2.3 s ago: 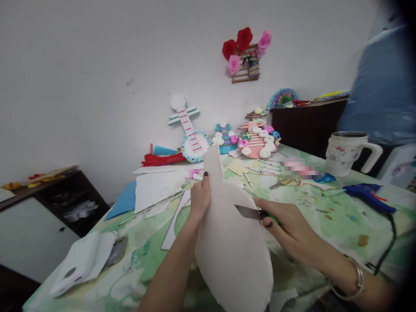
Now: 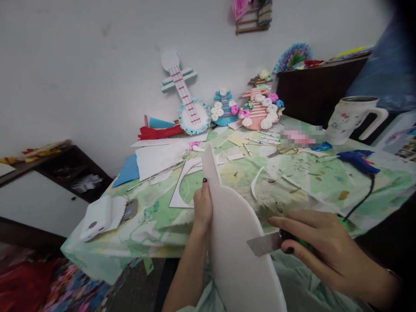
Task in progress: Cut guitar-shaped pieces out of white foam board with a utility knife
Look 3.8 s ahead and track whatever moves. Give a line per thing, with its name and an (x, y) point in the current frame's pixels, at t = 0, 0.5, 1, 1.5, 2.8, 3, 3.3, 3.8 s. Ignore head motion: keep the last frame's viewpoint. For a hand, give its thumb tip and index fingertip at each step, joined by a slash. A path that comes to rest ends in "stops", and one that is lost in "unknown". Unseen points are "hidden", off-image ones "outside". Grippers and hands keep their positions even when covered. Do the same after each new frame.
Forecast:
white guitar-shaped foam board piece: (235, 239) (234, 236) (235, 234) (235, 240) (234, 245) stops
green and black utility knife: (294, 237) (283, 244) (275, 240) (277, 243) (275, 239) (269, 238) (276, 231) (282, 225)
left hand: (206, 180)/(209, 198) (208, 180)/(211, 195) (222, 170)/(233, 185) (223, 174)/(228, 195) (226, 178)/(227, 198) stops
right hand: (285, 244)/(273, 228) (273, 252)/(258, 235) (267, 250)/(251, 232) (269, 250)/(251, 232) (262, 243)/(249, 225) (257, 243)/(244, 227) (263, 237)/(251, 224) (269, 228)/(253, 217)

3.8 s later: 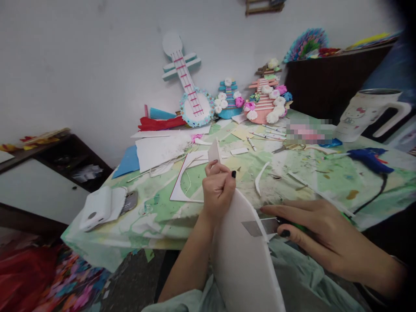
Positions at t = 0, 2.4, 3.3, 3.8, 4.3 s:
white guitar-shaped foam board piece: (240, 244) (240, 238) (240, 237) stops
green and black utility knife: (294, 224) (272, 212) (273, 209) (273, 210) (279, 204)
left hand: (233, 173)/(233, 195) (217, 163)/(223, 175) (219, 162)/(222, 177) (221, 161)/(224, 176) (220, 161)/(225, 174)
right hand: (279, 227)/(261, 215) (261, 216)/(242, 206) (265, 215)/(243, 204) (266, 213)/(241, 198) (267, 205)/(245, 191)

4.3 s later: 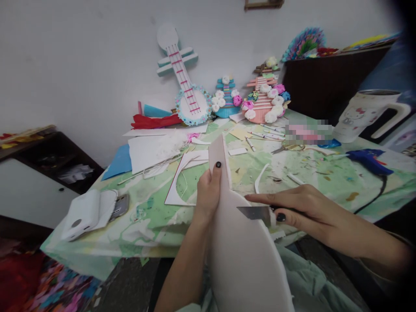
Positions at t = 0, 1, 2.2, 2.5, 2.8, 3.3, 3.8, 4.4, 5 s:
green and black utility knife: (287, 213) hidden (281, 223) (280, 222) (290, 219) (293, 224) (284, 218) (284, 214) (292, 206)
left hand: (219, 164)/(224, 177) (224, 163)/(227, 178) (224, 163)/(227, 176) (223, 162)/(228, 177) (224, 163)/(228, 178) (226, 161)/(229, 174) stops

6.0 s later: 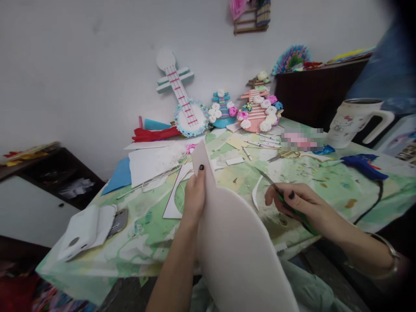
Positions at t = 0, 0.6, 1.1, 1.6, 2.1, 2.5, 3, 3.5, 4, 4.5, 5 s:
white guitar-shaped foam board piece: (234, 243) (231, 190) (235, 178) (235, 184) (229, 185) (236, 212) (254, 205) (255, 195) (256, 192) (254, 189) (263, 187)
green and black utility knife: (288, 203) (301, 187) (312, 179) (300, 169) (264, 146) (241, 146) (294, 188) (290, 184) (293, 178) (292, 174) (294, 170)
left hand: (203, 167)/(211, 176) (185, 176)/(187, 174) (195, 175)/(196, 188) (231, 168)/(214, 144) (225, 171)/(226, 176) (226, 186)/(229, 183) (254, 205)/(259, 187) (254, 209)/(253, 183) (250, 208)/(256, 172) (249, 205)/(253, 171) (257, 209)/(260, 184)
right hand: (279, 193)/(269, 207) (276, 184)/(279, 181) (287, 176)/(287, 175) (277, 169)/(278, 170) (254, 147)/(251, 145) (237, 150)/(233, 142) (270, 193)/(263, 179) (262, 187)/(273, 185) (265, 180)/(274, 179) (265, 178)/(274, 175) (266, 171)/(275, 173)

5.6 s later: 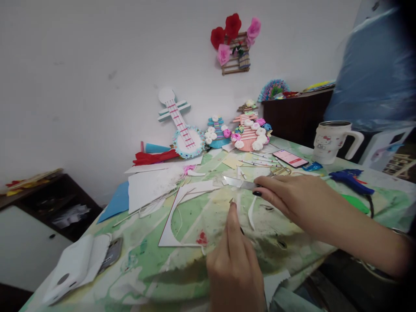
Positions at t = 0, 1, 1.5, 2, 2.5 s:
white guitar-shaped foam board piece: (239, 211) (238, 201) (242, 201) (245, 201) (246, 204)
green and black utility knife: (280, 191) (274, 200) (271, 199) (276, 199) (285, 195)
left hand: (235, 234)/(234, 207) (234, 214)/(240, 221) (236, 215)/(242, 221) (239, 217)/(245, 220) (240, 216)/(244, 202)
right hand: (257, 191)/(259, 189) (247, 205)/(261, 203) (246, 204)/(258, 201) (250, 203)/(263, 202) (258, 201)/(269, 200)

